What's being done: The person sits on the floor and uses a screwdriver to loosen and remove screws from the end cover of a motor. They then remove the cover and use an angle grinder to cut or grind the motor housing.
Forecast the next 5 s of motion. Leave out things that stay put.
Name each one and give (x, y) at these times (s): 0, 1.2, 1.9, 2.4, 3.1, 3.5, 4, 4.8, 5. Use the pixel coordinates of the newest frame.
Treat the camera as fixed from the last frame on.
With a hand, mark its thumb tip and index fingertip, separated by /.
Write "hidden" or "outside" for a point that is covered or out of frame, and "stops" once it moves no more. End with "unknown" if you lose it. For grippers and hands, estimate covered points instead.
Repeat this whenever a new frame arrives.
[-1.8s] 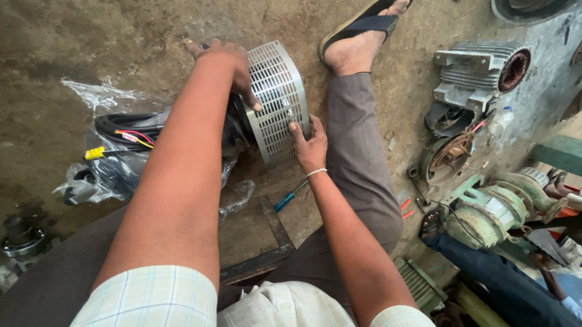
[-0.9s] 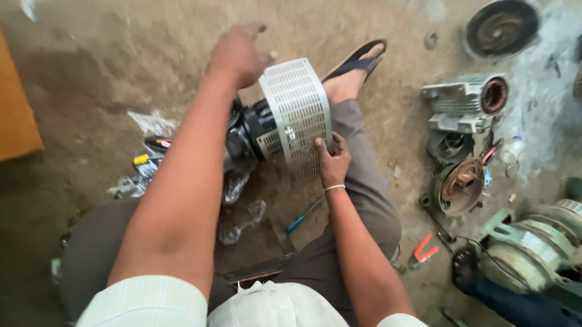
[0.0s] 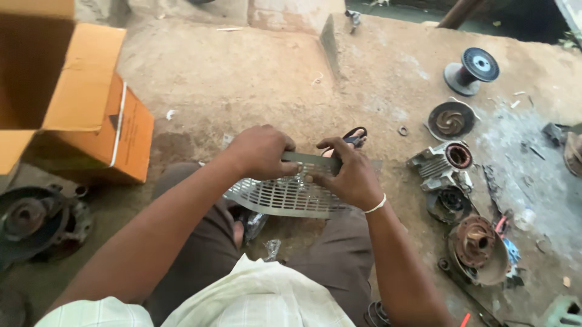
slotted metal strainer sheet: (291, 189) (243, 219) (280, 213) (316, 186) (293, 167) (289, 161) (291, 157) (291, 162) (292, 163)
left hand: (295, 171)/(285, 161) (228, 218)/(216, 197) (285, 200)/(277, 182) (313, 177)/(302, 169) (289, 154)/(282, 147) (279, 152)/(271, 150) (278, 152)/(273, 151) (278, 158)/(273, 155) (279, 159)/(275, 155)
right hand: (310, 180)/(322, 146) (244, 208)/(245, 181) (303, 202)/(310, 170) (382, 253)/(386, 252) (337, 248)/(348, 241) stops

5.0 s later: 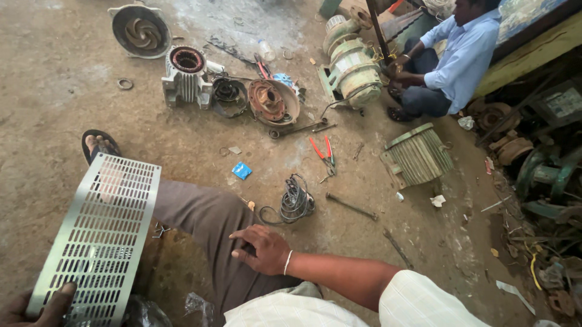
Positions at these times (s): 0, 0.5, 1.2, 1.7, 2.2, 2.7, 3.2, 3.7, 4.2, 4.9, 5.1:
slotted metal strainer sheet: (91, 259) (95, 258) (103, 260) (106, 262) (108, 263) (111, 261) (114, 262) (116, 262) (118, 264) (118, 261) (119, 259)
left hand: (70, 282)/(60, 284) (76, 280)/(65, 282) (78, 285)/(65, 291) (82, 286)/(75, 283) (83, 287)/(69, 286) (87, 286)/(76, 285) (91, 287)/(76, 292) (91, 287)/(78, 289) (95, 290)/(78, 293) (98, 284)/(81, 284) (97, 285)/(83, 286)

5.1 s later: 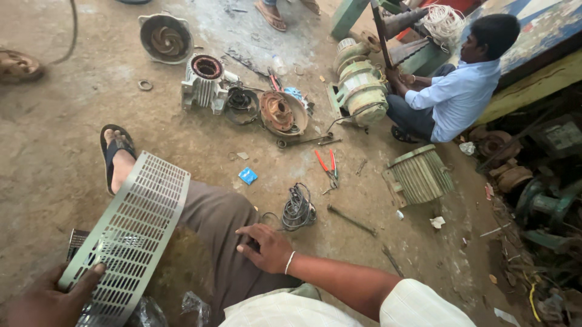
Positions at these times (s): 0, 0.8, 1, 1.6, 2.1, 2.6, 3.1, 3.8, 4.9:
slotted metal strainer sheet: (124, 249) (131, 248) (123, 262) (130, 247) (126, 252) (132, 252) (125, 251) (108, 262) (100, 239)
left hand: (101, 272)/(86, 272) (112, 261)/(93, 255) (114, 256)/(93, 248) (115, 257)/(89, 248) (106, 268)/(95, 272) (112, 267)/(89, 274) (109, 259)/(87, 251) (92, 269)/(72, 269) (86, 249)/(48, 247)
right hand: (240, 249)/(240, 233) (244, 242)/(243, 227) (246, 239)/(244, 224) (245, 240)/(243, 225) (243, 246)/(241, 229) (245, 243)/(242, 227) (171, 151)/(163, 150) (144, 15)/outside (212, 75)/(208, 54)

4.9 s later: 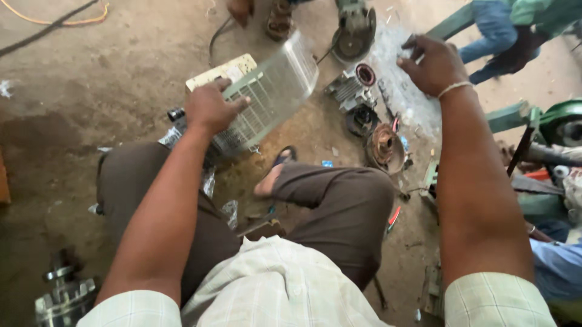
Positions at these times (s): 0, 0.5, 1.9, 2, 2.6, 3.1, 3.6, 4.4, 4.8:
slotted metal strainer sheet: (255, 104) (203, 110) (196, 100) (188, 95) (195, 80) (176, 112) (168, 126) (183, 142) (185, 146)
green angle grinder: (353, 20) (353, 20) (321, 40) (328, 29) (365, 95) (301, 122) (267, 130) (287, 105) (260, 129)
left hand: (248, 101)/(230, 85) (189, 120)/(167, 113) (184, 101)/(163, 98) (182, 94)/(158, 93) (178, 82)/(147, 68) (166, 111)/(144, 103) (156, 124)/(131, 114) (167, 145)/(148, 138) (177, 145)/(156, 136)
right hand: (402, 63)/(409, 50) (391, 44)/(396, 30) (329, 50)/(313, 26) (329, 52)/(324, 16) (372, 101)/(345, 80) (311, 114)/(286, 120) (269, 134)/(260, 130) (292, 102)/(272, 104) (272, 113)/(248, 125)

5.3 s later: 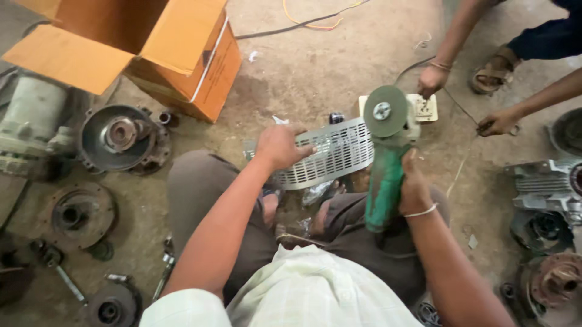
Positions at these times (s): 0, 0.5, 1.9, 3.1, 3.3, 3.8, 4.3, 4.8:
slotted metal strainer sheet: (318, 154) (323, 145) (316, 163) (318, 178) (319, 178) (318, 179) (318, 173) (320, 163)
green angle grinder: (388, 156) (459, 68) (368, 157) stops
left hand: (313, 151)/(304, 133) (314, 142)/(304, 127) (330, 160)/(318, 142) (349, 178)/(327, 153) (351, 179)/(329, 155) (349, 179)/(330, 152) (347, 180)/(324, 147) (328, 162)/(313, 138)
right hand: (413, 150)/(375, 160) (523, 76)/(440, 68) (393, 148)/(360, 149) (395, 145)/(363, 148) (398, 145)/(364, 148) (395, 146)/(361, 148) (392, 153)/(362, 150) (397, 147)/(363, 149)

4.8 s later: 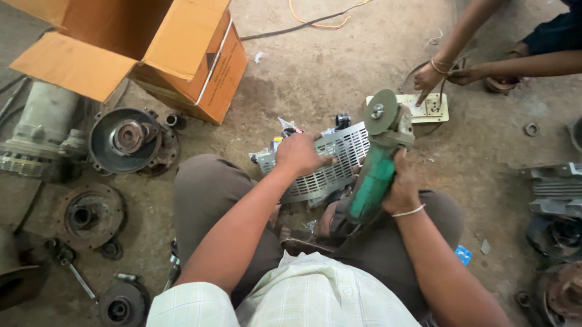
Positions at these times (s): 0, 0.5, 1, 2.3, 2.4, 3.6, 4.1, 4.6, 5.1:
slotted metal strainer sheet: (326, 165) (323, 185) (325, 193) (323, 144) (320, 116) (322, 89) stops
green angle grinder: (380, 159) (378, 161) (384, 159) (389, 164) (384, 163) (362, 161) stops
left hand: (335, 164)/(319, 140) (354, 193)/(330, 160) (361, 196)/(339, 169) (322, 143)/(318, 115) (314, 118)/(308, 92) (311, 69)/(307, 61) stops
right hand: (406, 150)/(370, 150) (403, 149)/(371, 152) (413, 148)/(375, 153) (389, 166)/(379, 161) (376, 170)/(374, 162) (349, 166)/(353, 155) stops

